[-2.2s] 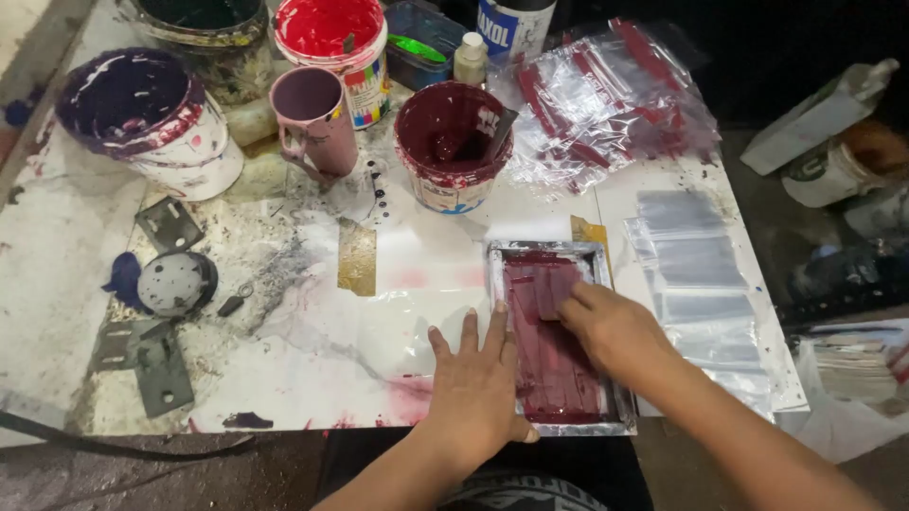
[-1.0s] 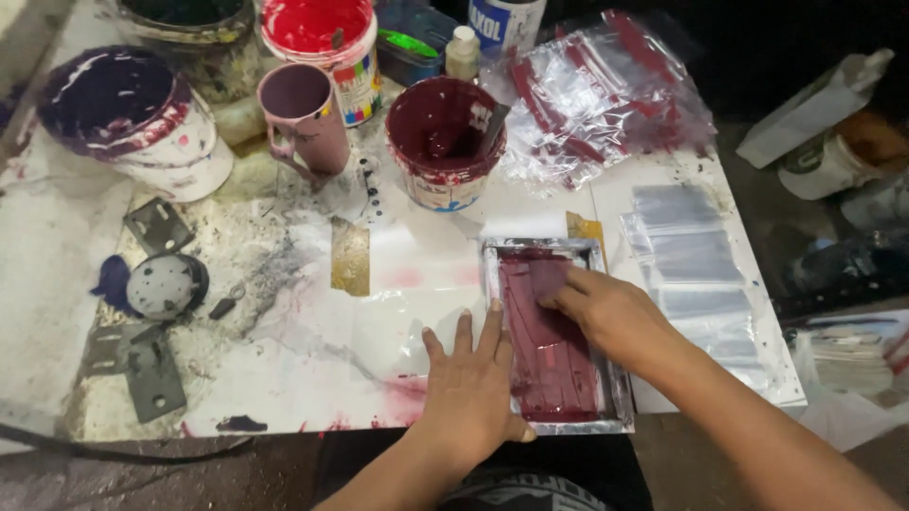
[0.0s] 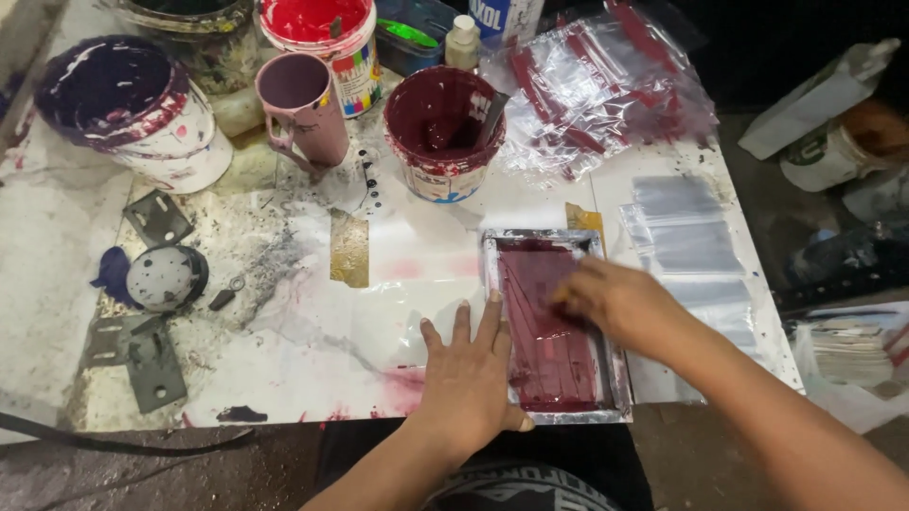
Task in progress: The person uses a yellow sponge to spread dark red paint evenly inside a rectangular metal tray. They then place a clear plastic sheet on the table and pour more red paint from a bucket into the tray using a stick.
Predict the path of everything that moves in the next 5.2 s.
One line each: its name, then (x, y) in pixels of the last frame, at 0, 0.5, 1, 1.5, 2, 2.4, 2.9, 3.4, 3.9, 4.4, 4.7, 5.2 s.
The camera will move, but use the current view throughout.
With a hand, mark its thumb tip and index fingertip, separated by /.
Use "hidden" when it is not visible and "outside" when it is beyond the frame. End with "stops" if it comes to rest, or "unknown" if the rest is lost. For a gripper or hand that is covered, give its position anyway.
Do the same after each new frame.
small yellow squeegee: (562, 297) (559, 323) (567, 322) (546, 242) (572, 396) (568, 311) (545, 261) (545, 251) (549, 256) (513, 255) (546, 350) (571, 292)
right hand: (567, 304)/(559, 305) (563, 345)/(555, 320) (569, 327)/(561, 324) (552, 242)/(548, 241) (575, 397)/(571, 397) (583, 317)/(573, 310) (553, 267)/(551, 260) (554, 255)/(539, 249) (556, 254)/(555, 257) (518, 254)/(514, 250) (556, 361)/(544, 349) (582, 297)/(580, 289)

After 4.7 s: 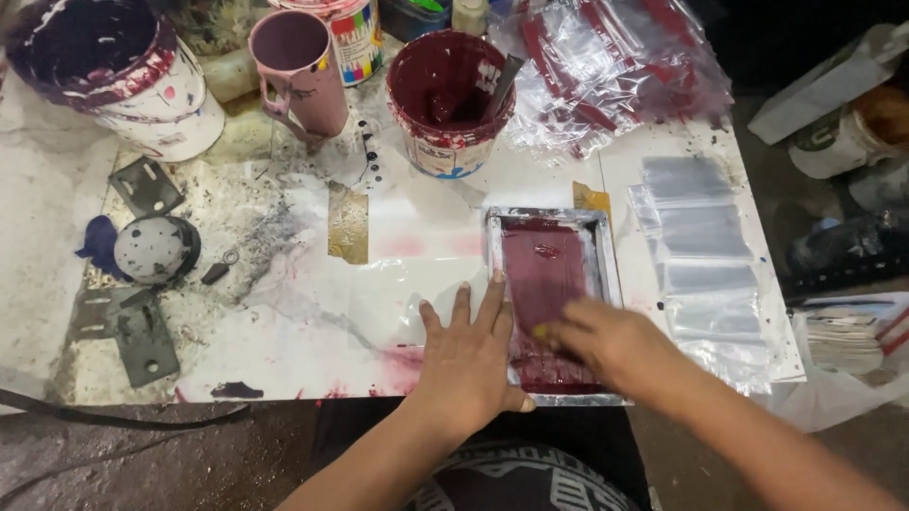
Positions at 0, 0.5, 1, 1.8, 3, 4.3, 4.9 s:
metal screen-printing frame with red paint: (555, 305) (555, 305) (555, 305) (555, 305) (555, 305) (567, 304) (454, 307)
small yellow squeegee: (550, 334) (581, 274) (550, 229) (553, 248) (516, 377) stops
left hand: (534, 409)/(508, 302) (535, 409)/(509, 303) (535, 409)/(508, 305) (534, 411)/(506, 312) (536, 366)/(507, 298) (492, 311)/(483, 327) (389, 325)/(373, 335)
right hand: (559, 345)/(547, 333) (588, 280)/(586, 273) (556, 232)/(549, 232) (567, 249)/(560, 246) (634, 376)/(633, 349) (633, 296)/(635, 309) (628, 305)/(626, 308)

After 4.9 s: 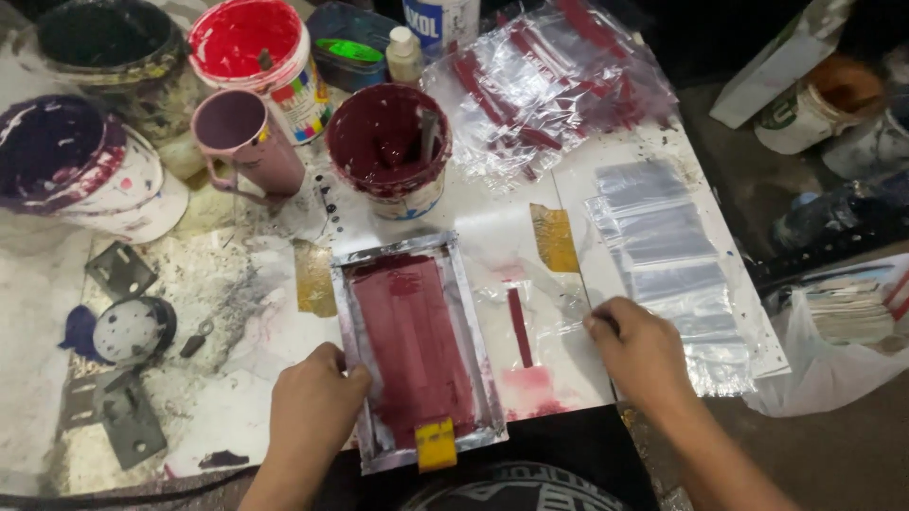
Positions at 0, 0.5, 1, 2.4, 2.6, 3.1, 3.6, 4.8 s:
metal screen-printing frame with red paint: (413, 349) (445, 341) stops
left hand: (354, 375)/(341, 385) (387, 360)/(375, 370) stops
right hand: (589, 320)/(591, 322) (540, 438)/(531, 416) (543, 432)/(532, 407) (538, 429)/(526, 402) stops

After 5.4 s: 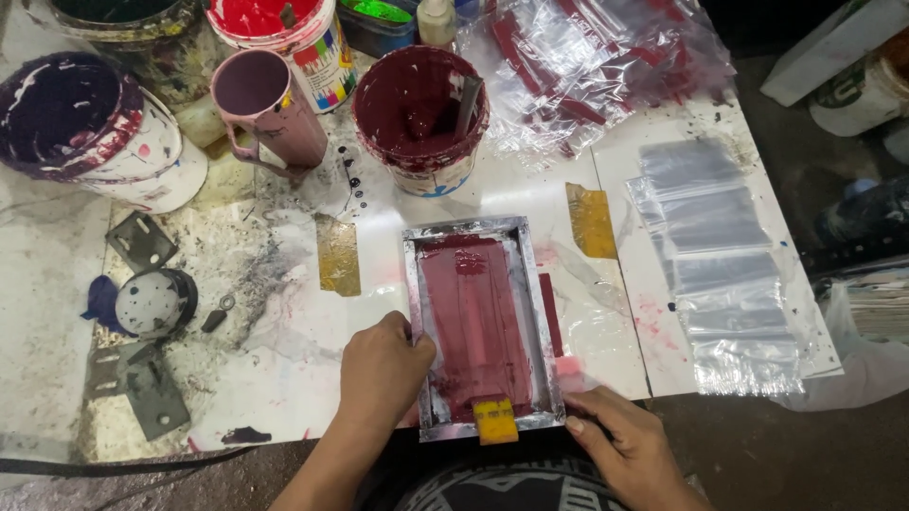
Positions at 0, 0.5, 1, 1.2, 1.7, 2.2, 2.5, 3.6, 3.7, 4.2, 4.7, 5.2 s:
small yellow squeegee: (496, 420) (496, 420) (496, 420) (496, 420) (488, 387) (453, 238) (449, 246) (455, 232) (449, 246) (455, 238) (466, 305) (485, 410)
left hand: (417, 341)/(403, 357) (420, 341)/(406, 356) (423, 333)/(404, 344) (448, 373)/(413, 309) (474, 425)/(423, 325) (470, 436)/(425, 327) (472, 437)/(424, 325) (465, 442)/(423, 329) (466, 441)/(422, 333) (463, 441)/(421, 341) (466, 438)/(422, 335) (466, 438)/(424, 328)
right hand: (570, 421)/(557, 394) (570, 420)/(560, 393) (579, 416)/(577, 384) (533, 441)/(536, 401) (496, 382)/(492, 376) (463, 236)/(469, 232) (451, 245)/(471, 249) (469, 236)/(465, 230) (456, 248)/(453, 246) (467, 239)/(466, 237) (479, 311)/(461, 297) (493, 416)/(496, 414)

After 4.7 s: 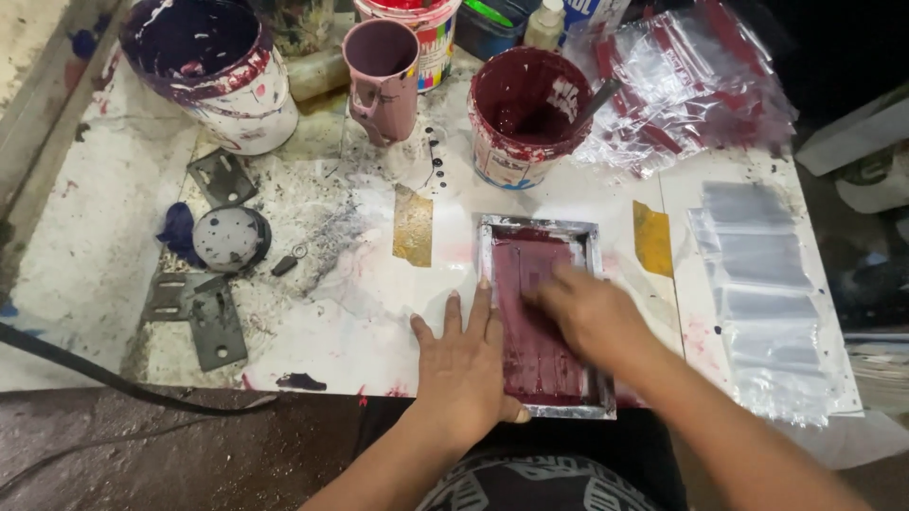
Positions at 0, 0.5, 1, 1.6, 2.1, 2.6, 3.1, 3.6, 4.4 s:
small yellow squeegee: (534, 298) (544, 398) (532, 233) (534, 251) (527, 299) (554, 366) (532, 250) (551, 397) (486, 398)
left hand: (529, 421)/(493, 319) (528, 421)/(494, 312) (530, 423)/(493, 312) (531, 421)/(493, 317) (527, 422)/(493, 314) (527, 419)/(493, 315) (528, 422)/(493, 313) (527, 420)/(493, 310) (490, 314)/(464, 307)
right hand: (549, 305)/(532, 289) (555, 405)/(557, 403) (547, 235)/(537, 230) (542, 251)/(540, 249) (545, 306)/(526, 292) (565, 364)/(558, 357) (543, 254)/(540, 254) (553, 411)/(546, 400) (658, 328)/(664, 344)

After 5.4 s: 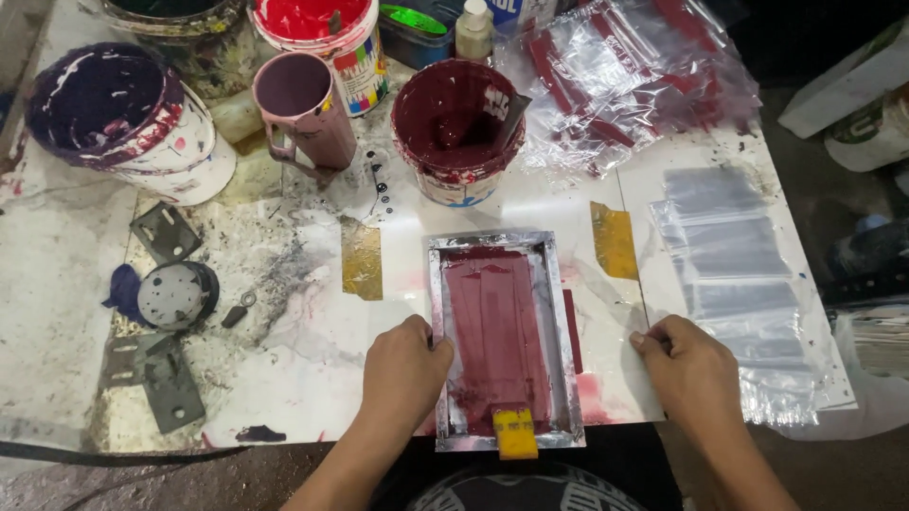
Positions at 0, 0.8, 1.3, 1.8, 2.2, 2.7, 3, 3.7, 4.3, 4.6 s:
metal screen-printing frame with red paint: (503, 339) (387, 336) (424, 346) stops
left hand: (439, 343)/(429, 361) (328, 353)/(322, 361) (360, 359)/(352, 367) stops
right hand: (638, 338)/(650, 354) (648, 335)/(649, 346) (525, 446)/(518, 409) (511, 461)/(506, 416) (509, 459)/(504, 415) stops

